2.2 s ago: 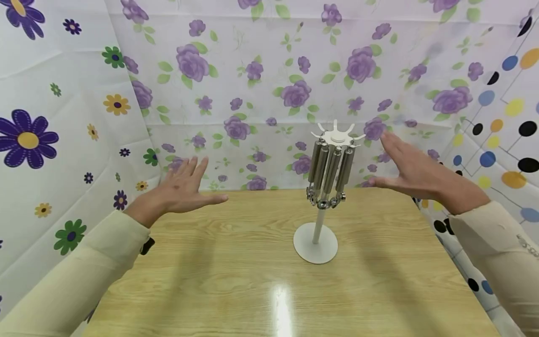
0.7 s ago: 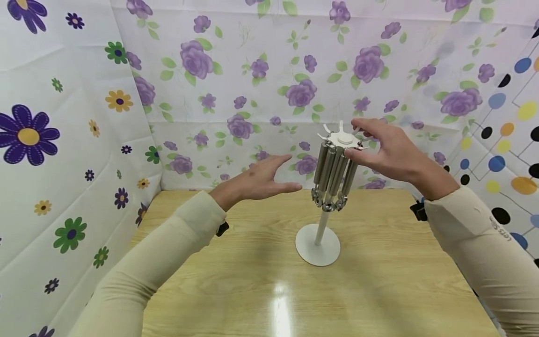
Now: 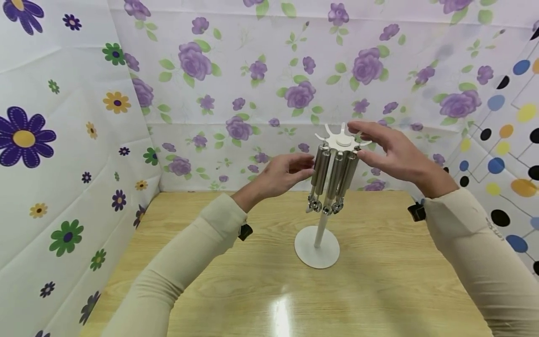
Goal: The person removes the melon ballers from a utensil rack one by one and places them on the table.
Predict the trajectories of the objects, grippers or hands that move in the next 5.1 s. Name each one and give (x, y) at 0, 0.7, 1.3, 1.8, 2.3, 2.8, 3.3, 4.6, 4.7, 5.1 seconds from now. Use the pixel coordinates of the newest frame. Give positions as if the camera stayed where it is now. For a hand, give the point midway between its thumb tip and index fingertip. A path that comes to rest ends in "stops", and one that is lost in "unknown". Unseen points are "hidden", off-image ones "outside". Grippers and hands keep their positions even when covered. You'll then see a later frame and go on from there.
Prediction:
steel scoop with large oval bowl: (317, 182) (318, 181) (307, 177) (296, 176) (278, 196) (261, 205) (262, 214) (269, 233) (268, 234) (269, 238)
left hand: (311, 165) (318, 166) (309, 166) (299, 166) (280, 184) (263, 193) (262, 200) (269, 213) (269, 214) (268, 218)

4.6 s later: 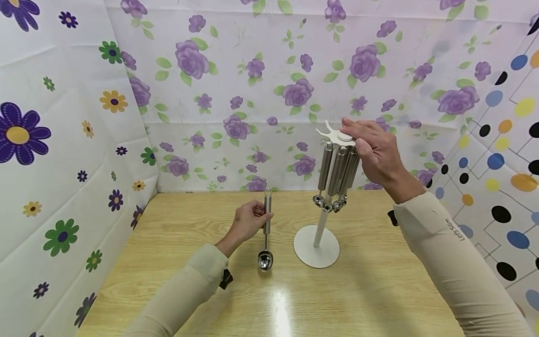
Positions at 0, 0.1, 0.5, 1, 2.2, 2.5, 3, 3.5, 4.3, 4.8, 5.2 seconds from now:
steel scoop with large oval bowl: (267, 231) (267, 232) (267, 237) (269, 242) stops
left hand: (267, 212) (267, 213) (266, 217) (269, 224) (270, 229) (267, 220) (281, 202) (301, 188) (316, 180) (308, 181) (304, 181)

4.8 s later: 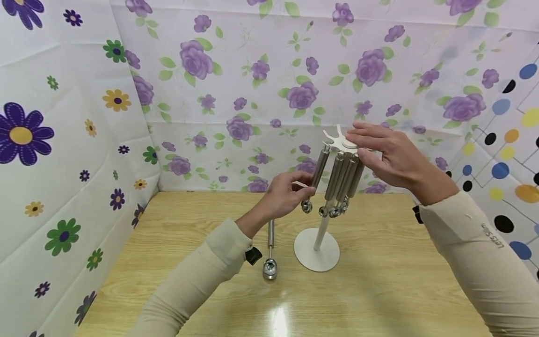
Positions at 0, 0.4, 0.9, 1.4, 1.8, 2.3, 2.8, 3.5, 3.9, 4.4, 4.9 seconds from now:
steel melon baller: (317, 178) (313, 177) (299, 178) (285, 184) (279, 195) (272, 208) (267, 217) (263, 221) (259, 226) (254, 230) (252, 238)
left hand: (312, 186) (307, 186) (296, 186) (285, 191) (277, 200) (271, 212) (267, 220) (262, 223) (259, 227) (254, 231) (252, 236)

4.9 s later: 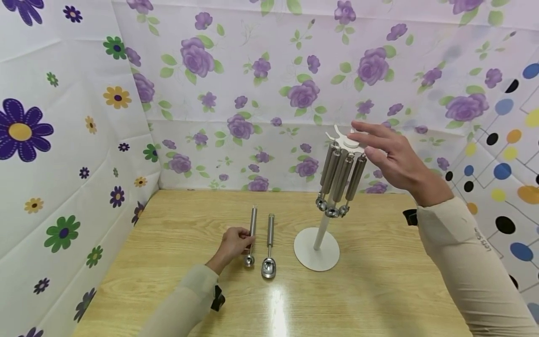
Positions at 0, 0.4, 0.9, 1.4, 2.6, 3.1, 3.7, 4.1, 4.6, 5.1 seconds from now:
left hand: (252, 235) (249, 239) (249, 240) (249, 240) (265, 220) (283, 207) (305, 190) (316, 181) (324, 177) (317, 174)

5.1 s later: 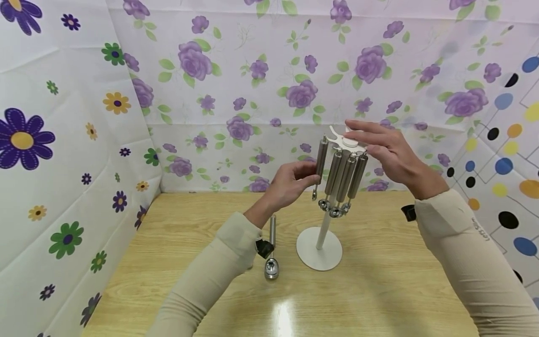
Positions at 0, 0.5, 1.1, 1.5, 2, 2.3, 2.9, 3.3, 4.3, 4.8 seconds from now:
steel melon baller with small oval bowl: (320, 168) (307, 174) (289, 191) (278, 198) (269, 208) (266, 211) (255, 220) (247, 225) (238, 238) (238, 240)
left hand: (316, 174) (304, 180) (288, 193) (277, 199) (269, 208) (266, 210) (255, 217) (247, 223) (239, 234) (238, 236)

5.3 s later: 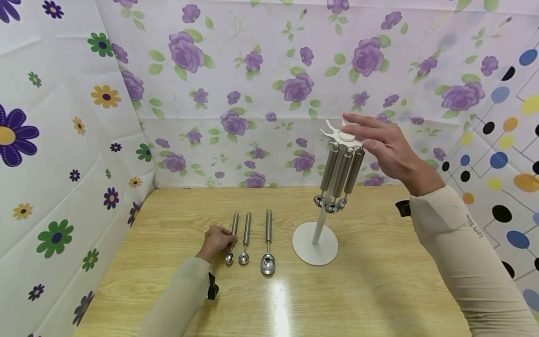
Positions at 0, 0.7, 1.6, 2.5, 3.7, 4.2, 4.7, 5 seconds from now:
steel melon baller with round bowl: hidden hidden hidden hidden (326, 176) (324, 176) (319, 173) (313, 171)
left hand: (233, 235) (233, 236) (228, 229) (269, 210) (315, 185) (321, 183) (315, 182) (310, 180)

